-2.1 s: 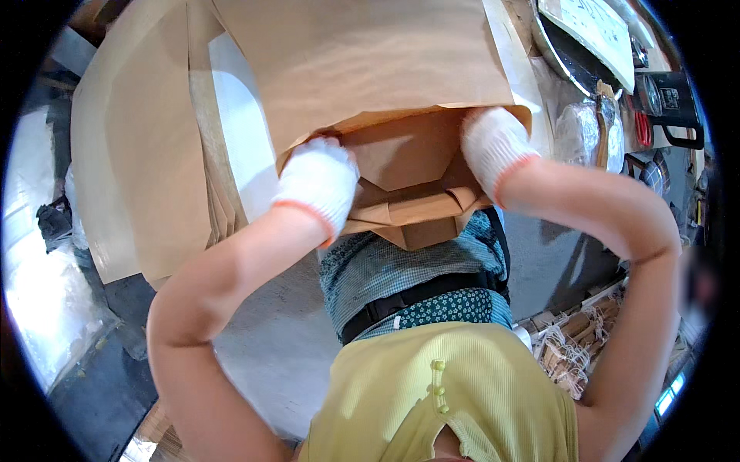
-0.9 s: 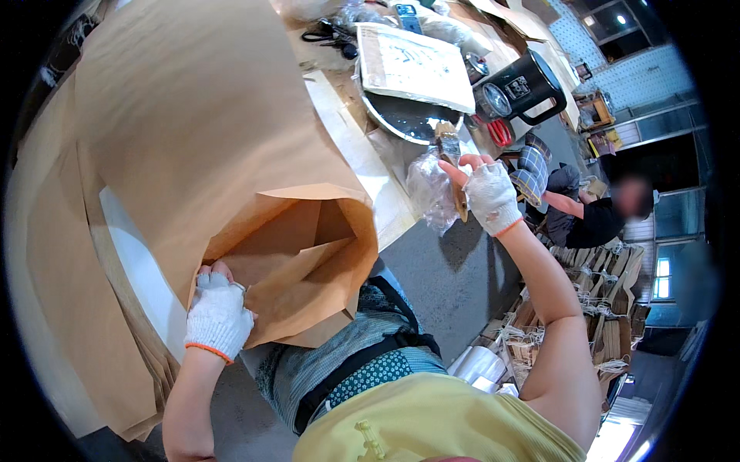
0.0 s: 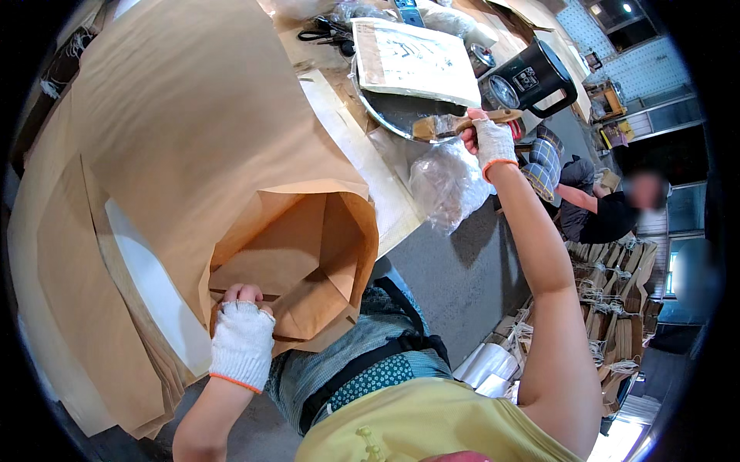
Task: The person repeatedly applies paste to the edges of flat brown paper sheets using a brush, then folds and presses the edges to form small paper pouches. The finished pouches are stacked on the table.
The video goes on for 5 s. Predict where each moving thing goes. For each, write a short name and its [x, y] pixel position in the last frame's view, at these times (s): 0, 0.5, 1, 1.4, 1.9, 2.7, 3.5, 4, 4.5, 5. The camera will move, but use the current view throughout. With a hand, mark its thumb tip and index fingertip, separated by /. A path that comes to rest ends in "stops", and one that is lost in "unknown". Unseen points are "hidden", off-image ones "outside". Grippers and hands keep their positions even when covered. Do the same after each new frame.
brown paper bag: [225, 167] [222, 179] [235, 205] [242, 208] [228, 208] [245, 194] [240, 221] [235, 227] [237, 211] [244, 212]
wooden-handled paste brush: [462, 124] [455, 140] [290, 278] [368, 227] [323, 230] [353, 243] [254, 192] [297, 235] [345, 315] [355, 301]
left hand: [258, 312]/[255, 300] [248, 317]/[233, 290] [253, 306]/[230, 268] [250, 305]/[232, 269] [263, 299]/[244, 275] [239, 243]/[233, 241] [276, 247]/[215, 226] [239, 280]/[207, 246] [223, 244]/[201, 213] [218, 246]/[204, 226]
right hand: [466, 110]/[464, 122] [462, 116]/[460, 134] [281, 282]/[273, 277] [357, 225]/[356, 219] [321, 239]/[316, 228] [346, 246]/[353, 240] [271, 171]/[253, 169] [314, 229]/[297, 221] [363, 322]/[342, 315] [366, 307]/[340, 299]

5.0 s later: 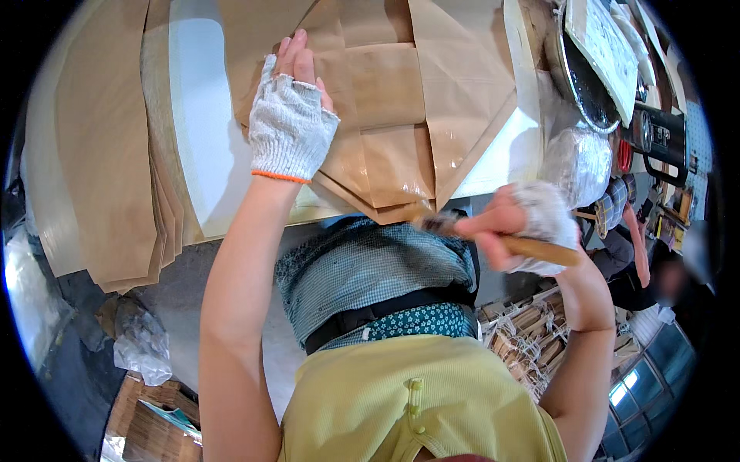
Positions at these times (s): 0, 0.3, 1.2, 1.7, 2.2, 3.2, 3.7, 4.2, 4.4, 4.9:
brown paper bag: [376, 58] [378, 52] [374, 34] [374, 21] [363, 33] [367, 61] [356, 47] [378, 28] [356, 3] [71, 134]
wooden-handled paste brush: [486, 234] [473, 242] [391, 89] [606, 167] stops
left hand: [316, 81]/[314, 49] [319, 80]/[313, 44] [324, 140]/[316, 91] [308, 138]/[310, 105] [302, 117]/[291, 106] [345, 144]/[337, 151] [433, 170]/[448, 118] [338, 182]/[337, 127] [352, 158]/[381, 115] [73, 227]/[78, 224]
right hand: [473, 242]/[464, 221] [457, 241]/[452, 236] [377, 104]/[376, 93] [600, 179]/[606, 157] [464, 100]/[459, 77] [448, 133]/[455, 128] [433, 107]/[443, 99] [481, 140]/[495, 105] [504, 96]/[501, 96] [518, 81]/[535, 62]

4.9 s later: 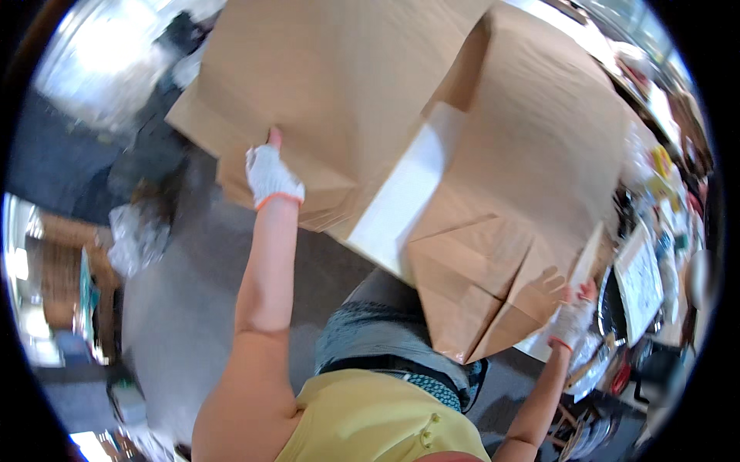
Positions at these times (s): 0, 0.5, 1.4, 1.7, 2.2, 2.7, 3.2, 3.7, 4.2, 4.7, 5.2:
brown paper bag: [318, 87] [359, 108] stops
brown paper bag: [526, 185] [511, 207] [498, 213] [507, 188] [499, 198] [490, 236] [492, 246] [498, 207] [512, 188] stops
wooden-handled paste brush: [595, 356] [595, 356] [595, 356] [595, 356] [595, 356] [595, 356] [595, 356] [595, 356] [629, 345] [620, 342] [615, 352]
left hand: [271, 130]/[264, 132] [376, 184]/[364, 159] [445, 260]/[461, 227] [483, 254]/[487, 222] [481, 213]/[473, 215] [425, 273]/[450, 261] [445, 284]/[448, 271] [450, 274]/[466, 244] [439, 282]/[454, 260] [426, 274]/[442, 270] [442, 275]/[446, 270]
right hand: [568, 288]/[586, 279] [538, 287]/[547, 264] [545, 299]/[547, 291] [512, 284]/[518, 294] [489, 309]/[495, 299] [527, 322]/[531, 314] [524, 323]/[528, 315] [538, 346]/[531, 329] [621, 340]/[624, 342] [628, 334]/[620, 341] [625, 348]/[617, 352]

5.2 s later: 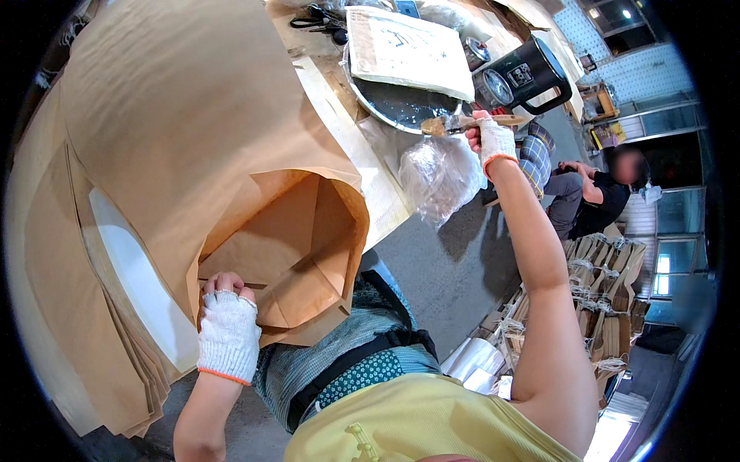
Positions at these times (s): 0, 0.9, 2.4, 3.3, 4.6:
brown paper bag: [208, 156] [215, 192] [219, 198] [217, 191] [228, 198]
wooden-handled paste brush: [468, 124] [362, 212] [324, 234] [321, 131] [321, 292]
left hand: [243, 298]/[239, 291] [227, 294]/[208, 258] [238, 242]/[231, 241] [241, 221]/[235, 212] [211, 225]/[187, 188]
right hand: [474, 108]/[471, 119] [373, 185]/[350, 190] [305, 234]/[302, 232] [338, 126]/[321, 117] [330, 304]/[305, 299]

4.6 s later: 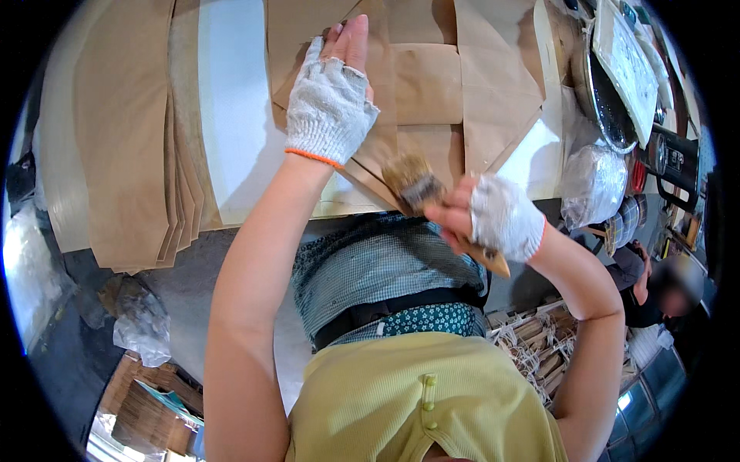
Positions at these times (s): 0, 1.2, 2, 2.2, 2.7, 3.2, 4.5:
brown paper bag: [405, 58] [406, 42] [381, 27] [381, 8] outside outside [398, 68]
wooden-handled paste brush: [445, 214] [441, 252] [401, 89] [461, 89] [608, 186] stops
left hand: [360, 74]/[363, 19] [356, 83]/[349, 49] [348, 140]/[346, 99] [337, 144]/[335, 102] [333, 138]/[332, 101] [333, 138]/[333, 102] [346, 199]/[380, 174]
right hand: [449, 231]/[434, 214] [434, 251]/[448, 251] [394, 91]/[397, 86] [454, 109]/[454, 79] [549, 156]/[565, 123] [542, 90]/[570, 96] [492, 198]/[475, 175]

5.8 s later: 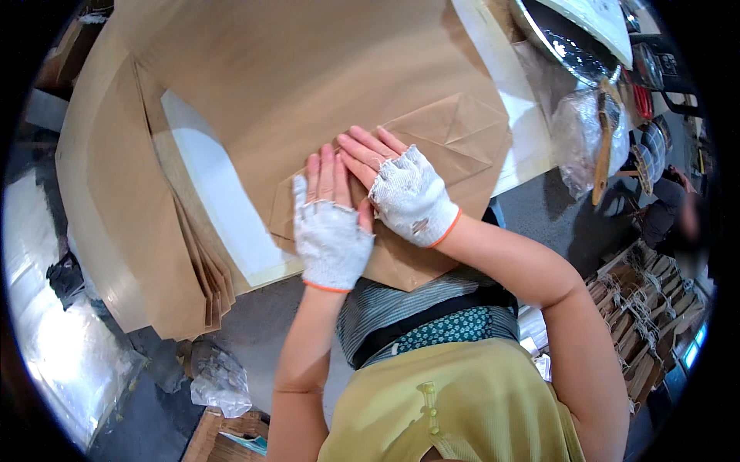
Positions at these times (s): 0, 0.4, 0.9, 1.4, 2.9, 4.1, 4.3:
brown paper bag: [335, 92] [316, 72] [85, 189] [142, 221] stops
brown paper bag: hidden hidden [318, 32] [275, 20] [315, 56] [263, 17] [252, 15]
left hand: [363, 203]/[338, 156] [368, 213]/[382, 171] [129, 295]/[136, 281] [143, 300]/[127, 302] [235, 164]/[206, 148] [225, 183]/[197, 159] [249, 202]/[200, 172]
right hand: [366, 191]/[340, 165] [501, 95]/[493, 85] [489, 125]/[481, 109] [455, 73]/[458, 80] outside [437, 54]/[445, 36] [443, 47]/[444, 32]

